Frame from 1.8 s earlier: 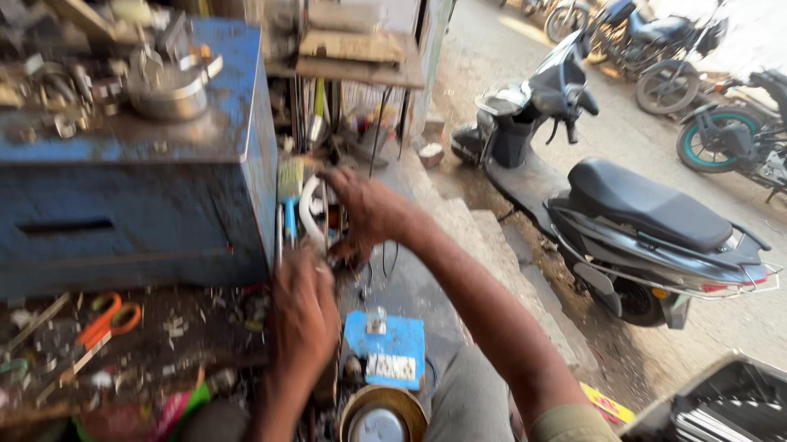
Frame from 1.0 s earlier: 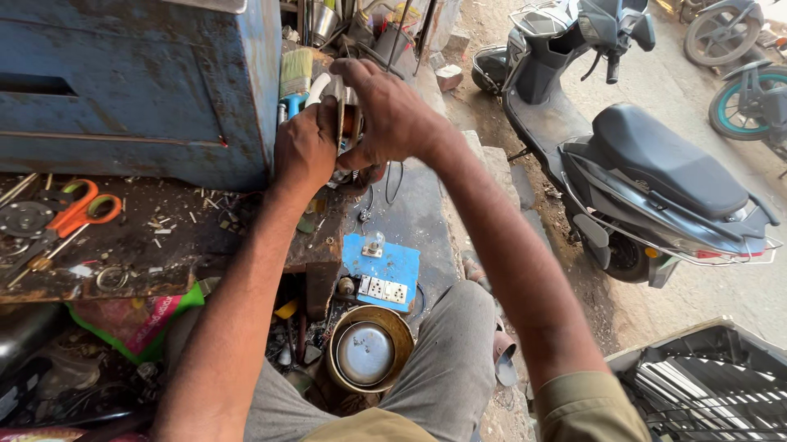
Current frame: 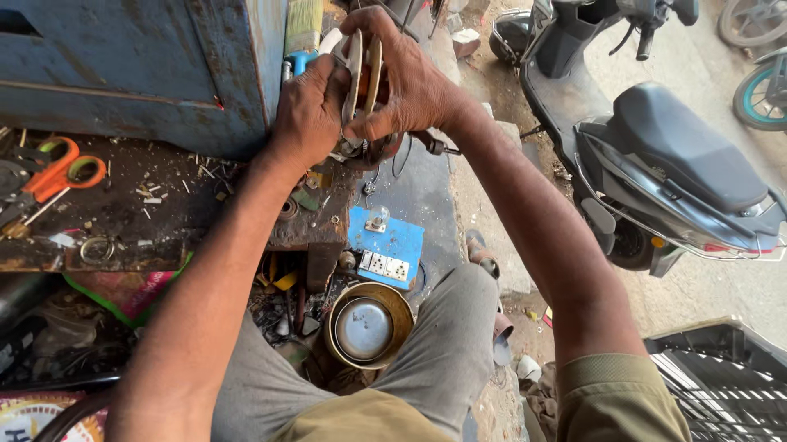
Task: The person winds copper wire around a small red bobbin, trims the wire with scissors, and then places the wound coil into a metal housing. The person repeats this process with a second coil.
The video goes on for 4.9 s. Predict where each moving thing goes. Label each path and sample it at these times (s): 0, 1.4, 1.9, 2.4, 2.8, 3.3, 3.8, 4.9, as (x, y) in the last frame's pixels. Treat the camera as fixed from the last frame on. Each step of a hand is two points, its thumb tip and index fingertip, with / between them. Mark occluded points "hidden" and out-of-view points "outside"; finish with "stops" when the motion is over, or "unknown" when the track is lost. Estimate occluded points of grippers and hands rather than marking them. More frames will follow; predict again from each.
round beige winding disc: (354, 76) (365, 83) (362, 87) (358, 76) (345, 71) (333, 78) (269, 61) (351, 286)
round beige winding disc: (374, 76) (383, 85) (383, 83) (377, 75) (363, 71) (352, 80) (291, 62) (356, 240)
copper wire coil: (364, 81) (375, 82) (375, 80) hidden hidden hidden (281, 64) hidden
left hand: (350, 49)/(353, 50) (333, 51)/(334, 51) (343, 48)/(343, 59) (343, 105)/(324, 118) (198, 177)/(175, 158) (193, 172)/(162, 170) (171, 160)/(155, 173) (378, 328)/(330, 215)
right hand: (352, 132)/(351, 30) (367, 131)/(367, 51) (367, 133)/(366, 44) (366, 124)/(364, 33) (351, 120)/(340, 25) (334, 121)/(328, 26) (276, 106)/outside (351, 296)/(373, 234)

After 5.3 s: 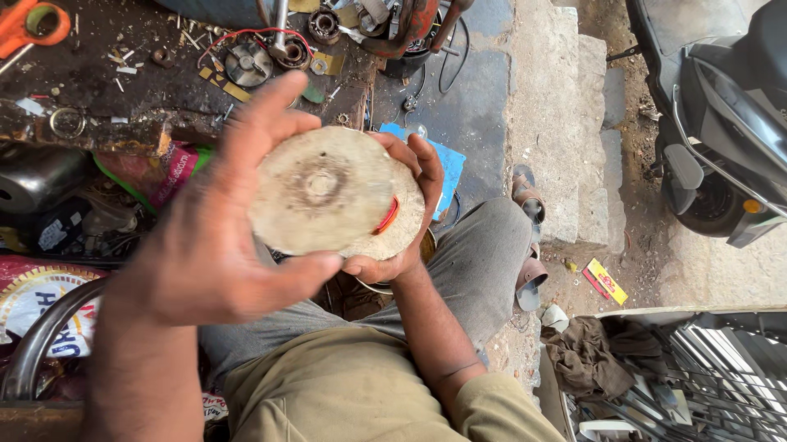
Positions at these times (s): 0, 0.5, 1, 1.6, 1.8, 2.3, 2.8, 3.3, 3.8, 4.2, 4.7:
round beige winding disc: (321, 188) (238, 162) outside (86, 62) stops
round beige winding disc: (396, 221) (382, 213) (394, 207) (384, 211) (382, 222) (410, 173) (162, 44) (186, 82) stops
small red bobbin: (386, 216) (388, 209) (402, 200) (373, 212) (357, 221) (258, 192) (115, 197) (232, 202) (332, 251) (366, 250) (360, 255)
copper wire coil: hidden (383, 227) (395, 217) (335, 204) (313, 199) (253, 186) (95, 195) (247, 196) (325, 223) (369, 238) (360, 246)
left hand: (330, 271)/(286, 79) (214, 263)/(172, 43) (102, 109)/outside (390, 283)/(336, 172) (383, 257)/(338, 148) (227, 216)/(223, 120) (59, 236)/(79, 142) (273, 228)/(192, 157) (316, 271)/(333, 234) (350, 280)/(305, 230) (344, 271)/(306, 219)
right hand: (350, 267)/(421, 139) (365, 277)/(442, 140) (378, 264)/(457, 137) (360, 235)/(434, 151) (340, 256)/(424, 171) (363, 243)/(459, 123) (231, 69)/(188, 31) (293, 130)/(281, 102) (364, 216)/(367, 200) (395, 253)/(402, 237) (391, 256)/(400, 246)

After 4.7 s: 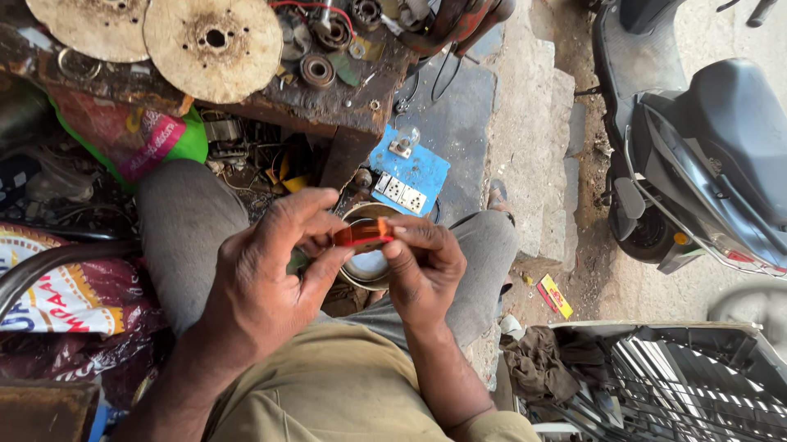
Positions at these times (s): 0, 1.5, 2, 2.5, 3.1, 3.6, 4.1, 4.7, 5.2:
small red bobbin: (364, 239) (367, 239) (392, 256) (396, 262) (380, 248) (387, 252) (386, 245) (391, 258) (388, 256)
copper wire coil: (365, 231) (387, 238) (409, 247) (410, 250) (405, 247) (408, 252) (406, 247) (403, 257) (400, 254)
left hand: (349, 253)/(323, 194) (372, 249)/(337, 185) (381, 242)/(372, 190) (385, 259)/(369, 199) (376, 270)/(341, 201) (387, 268)/(350, 210) (384, 264)/(344, 197) (375, 266)/(367, 217) (376, 263)/(381, 245)
right hand: (390, 245)/(399, 236) (405, 258)/(419, 252) (424, 250)/(432, 240) (424, 249)/(432, 239) (422, 255)/(436, 247) (424, 269)/(438, 264) (419, 263)/(434, 260) (413, 255)/(417, 239) (407, 253)/(408, 227)

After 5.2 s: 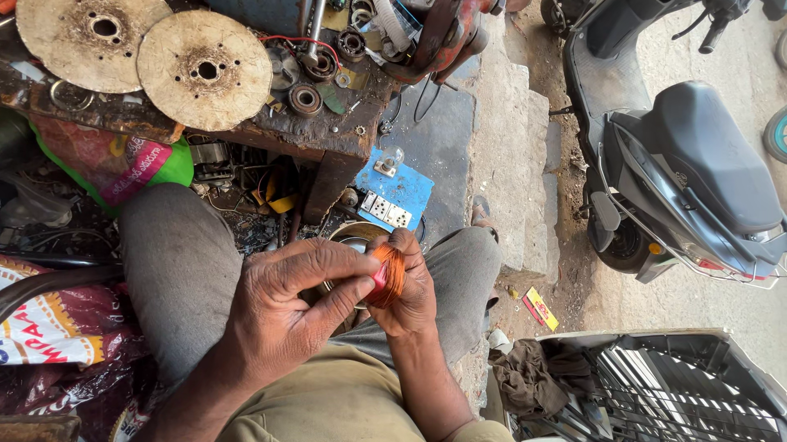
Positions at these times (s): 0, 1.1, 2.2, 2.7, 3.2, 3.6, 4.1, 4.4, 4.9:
small red bobbin: (378, 277) (348, 269) (341, 263) (340, 261) (333, 258) (333, 269) (329, 270) (330, 277) (325, 279)
copper wire coil: (389, 275) (367, 270) (340, 262) (337, 262) (330, 259) (333, 269) (329, 270) (330, 277) (325, 278)
left hand: (366, 286)/(371, 267) (347, 288)/(351, 257) (317, 264)/(325, 240) (306, 255)/(322, 240) (305, 253)/(316, 238) (304, 258)/(325, 248) (302, 259)/(320, 250) stops
right hand: (395, 274)/(396, 248) (383, 273)/(392, 265) (368, 277)/(376, 262) (366, 276)/(377, 265) (355, 279)/(370, 267) (354, 287)/(369, 277) (349, 291)/(366, 280) stops

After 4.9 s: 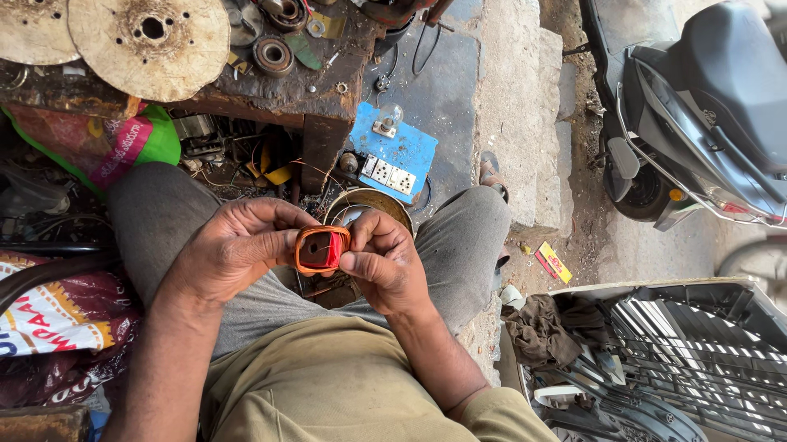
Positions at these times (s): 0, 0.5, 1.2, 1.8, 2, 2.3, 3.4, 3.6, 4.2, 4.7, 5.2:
small red bobbin: (321, 250) (333, 227) (326, 227) (330, 234) (332, 234) (323, 237) (312, 248) (315, 249) (312, 255) (310, 256) (307, 251)
copper wire coil: (321, 249) (328, 216) (332, 218) (329, 219) (325, 217) (335, 227) (330, 232) (331, 231) (328, 236) (324, 237) (327, 232)
left hand: (292, 236)/(311, 226) (326, 253)/(315, 224) (320, 240)/(317, 225) (327, 254)/(318, 220) (330, 253)/(324, 224) (332, 260)/(318, 217) (323, 270)/(303, 204) (326, 273)/(313, 208) (324, 280)/(309, 204) (325, 282)/(315, 206) (319, 277)/(305, 196)
right hand: (346, 260)/(362, 249) (347, 241)/(365, 232) (342, 242)/(358, 236) (345, 243)/(360, 233) (342, 241)/(357, 233) (341, 244)/(357, 233) (338, 243)/(354, 233) (339, 243)/(351, 233) (335, 244)/(352, 237) (330, 246)/(347, 238) (334, 240)/(351, 234)

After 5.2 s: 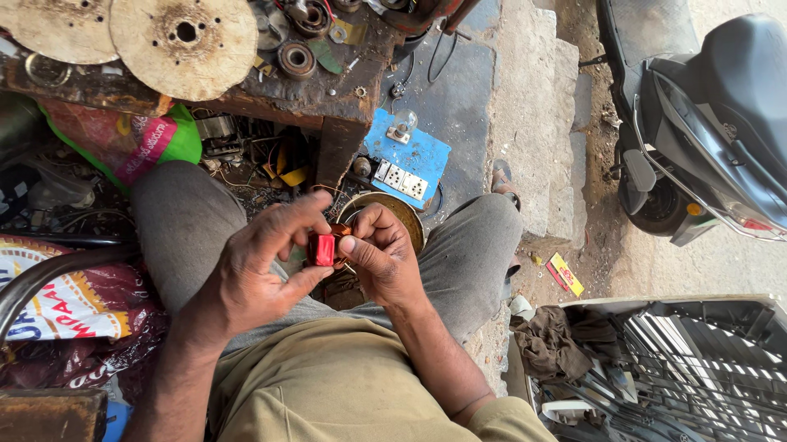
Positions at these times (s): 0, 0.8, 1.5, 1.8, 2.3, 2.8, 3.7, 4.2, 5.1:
small red bobbin: (321, 250) outside outside stops
copper wire coil: (341, 233) (353, 239) (352, 242) (343, 246) (355, 254) (312, 214) (351, 243) (352, 237) (357, 252)
left hand: (332, 278)/(322, 197) outside (345, 249)/(347, 190) (333, 259)/(347, 208) (336, 259)/(338, 216) (273, 216)/(284, 174) (322, 241)/(328, 195) (323, 235)/(335, 195) (342, 241)/(364, 208)
right hand: (347, 241)/(364, 237) (378, 232)/(388, 224) (377, 246)/(386, 229) (370, 247)/(369, 223) (376, 252)/(379, 229) (359, 270)/(353, 262) (380, 281)/(359, 247) (360, 261)/(361, 250) (383, 255)/(362, 277)

